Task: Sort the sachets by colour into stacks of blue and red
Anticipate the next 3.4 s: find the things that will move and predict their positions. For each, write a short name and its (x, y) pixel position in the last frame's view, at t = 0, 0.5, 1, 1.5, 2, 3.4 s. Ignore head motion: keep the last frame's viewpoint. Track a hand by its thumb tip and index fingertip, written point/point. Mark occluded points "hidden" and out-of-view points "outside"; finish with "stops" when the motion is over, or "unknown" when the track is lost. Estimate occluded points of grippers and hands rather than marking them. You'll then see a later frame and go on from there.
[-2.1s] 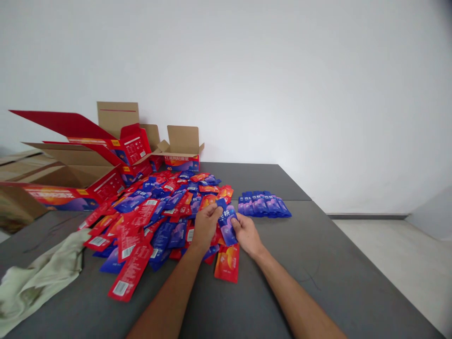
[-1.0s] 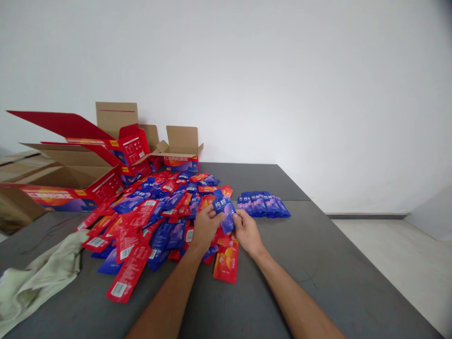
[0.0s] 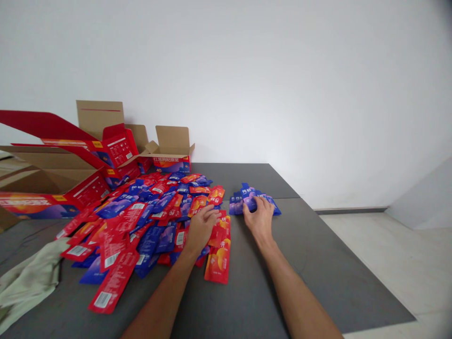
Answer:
left hand: (218, 213)/(215, 206) (217, 216)/(218, 210) (215, 215)/(216, 210) (198, 227)/(207, 213) (195, 218)/(199, 218) (187, 205)/(191, 200)
right hand: (247, 204)/(253, 197) (253, 203)/(259, 198) (251, 204)/(258, 199) (241, 207)/(242, 202) (216, 226)/(211, 224) (217, 222)/(213, 226)

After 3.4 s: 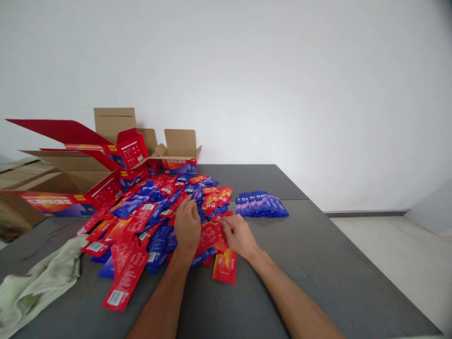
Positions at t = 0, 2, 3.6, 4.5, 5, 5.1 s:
stack of blue sachets: (261, 204) (264, 198) (260, 198) (260, 192) (263, 185) (263, 184)
right hand: (225, 222)/(220, 226) (260, 209)/(260, 200) (270, 214)/(264, 199) (281, 211)/(268, 192) (274, 198)/(269, 185) (275, 196)/(269, 184)

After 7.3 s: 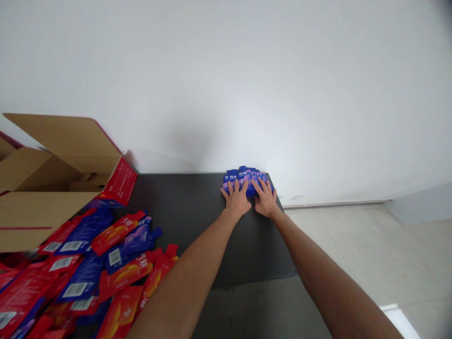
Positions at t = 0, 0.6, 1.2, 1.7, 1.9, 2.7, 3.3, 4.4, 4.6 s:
left hand: (247, 203)/(246, 181) (241, 218)/(241, 191) (196, 279)/(198, 243) (160, 316)/(160, 280) (152, 334)/(150, 298) outside outside outside outside
right hand: (258, 199)/(253, 181) (252, 214)/(250, 191) (218, 273)/(216, 245) (180, 323)/(180, 289) outside/(168, 310) outside outside outside outside

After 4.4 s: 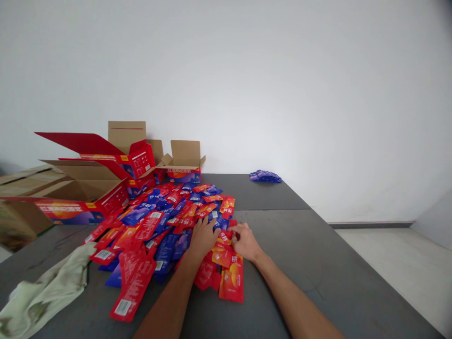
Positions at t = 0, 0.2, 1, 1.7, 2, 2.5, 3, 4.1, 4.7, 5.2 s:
blue sachet: (216, 220) (215, 219) (231, 214) (249, 218) (251, 216) (250, 215) (249, 215) (251, 213) (253, 213) (266, 214)
blue sachet: hidden hidden hidden (216, 216) (216, 216) (216, 216) (215, 216) (242, 214) (245, 212) (257, 212)
left hand: (218, 229)/(215, 220) (220, 227)/(215, 220) (222, 222)/(226, 224) (218, 226)/(220, 224) (216, 228)/(216, 221) (221, 228)/(219, 223) (221, 232)/(220, 216) (247, 227)/(248, 220) (249, 223)/(253, 217) (266, 222)/(268, 219)
right hand: (236, 238)/(227, 233) (235, 236)/(228, 233) (234, 223)/(231, 221) (256, 220)/(254, 214) (254, 219)/(252, 218) (245, 226)/(245, 219) (241, 224)/(242, 216) (250, 223)/(245, 220) (259, 229)/(251, 220) (279, 231)/(267, 219)

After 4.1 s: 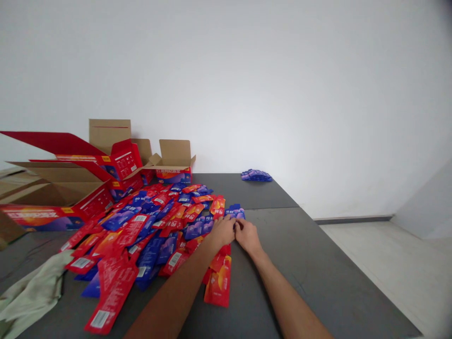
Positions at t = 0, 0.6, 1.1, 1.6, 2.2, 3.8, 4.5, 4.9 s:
blue sachet: (239, 213) (242, 213) (255, 213) stops
blue sachet: (231, 214) (234, 212) (247, 211) stops
blue sachet: (198, 228) (198, 228) (198, 228) (198, 228) hidden (227, 214) (241, 211) (239, 213)
left hand: (235, 227)/(237, 220) (237, 224)/(242, 217) (254, 222)/(256, 218) (236, 218)/(235, 211) (207, 225)/(207, 217) (228, 218)/(224, 212) (238, 218)/(239, 219) (231, 222)/(233, 222)
right hand: (238, 223)/(233, 220) (248, 228)/(240, 220) (267, 230)/(256, 218) (243, 219)/(237, 212) (211, 228)/(209, 224) (237, 215)/(235, 212) (246, 226)/(245, 215) (243, 227)/(242, 215)

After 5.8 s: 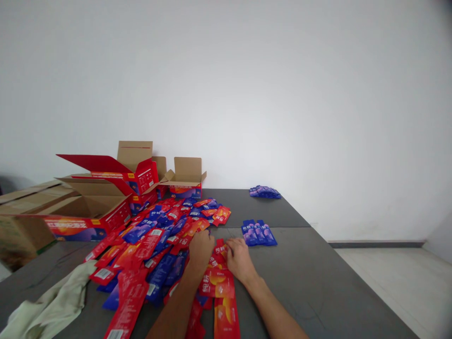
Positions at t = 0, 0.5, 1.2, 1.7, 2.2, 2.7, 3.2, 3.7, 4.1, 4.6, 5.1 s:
blue sachet: (214, 246) (225, 244) (231, 248) (237, 230) (243, 231) stops
blue sachet: hidden hidden (202, 247) (202, 247) (202, 247) (202, 247) (202, 247) (201, 241) (209, 243) (219, 236) (221, 238)
left hand: (209, 238)/(210, 238) (221, 232)/(226, 233) (233, 249)/(231, 249) (236, 234)/(233, 229) (241, 233)/(241, 235) (249, 238)/(250, 239) (223, 243)/(225, 242) (208, 253)/(209, 239) (202, 245)/(208, 231) (216, 237)/(219, 222) (215, 238)/(220, 236)
right hand: (230, 246)/(223, 246) (226, 240)/(224, 235) (239, 234)/(238, 245) (253, 247)/(252, 231) (255, 245)/(253, 232) (256, 245)/(255, 232) (230, 250)/(224, 242) (221, 250)/(219, 259) (222, 251)/(219, 258) (226, 242)/(223, 238) (227, 244)/(226, 234)

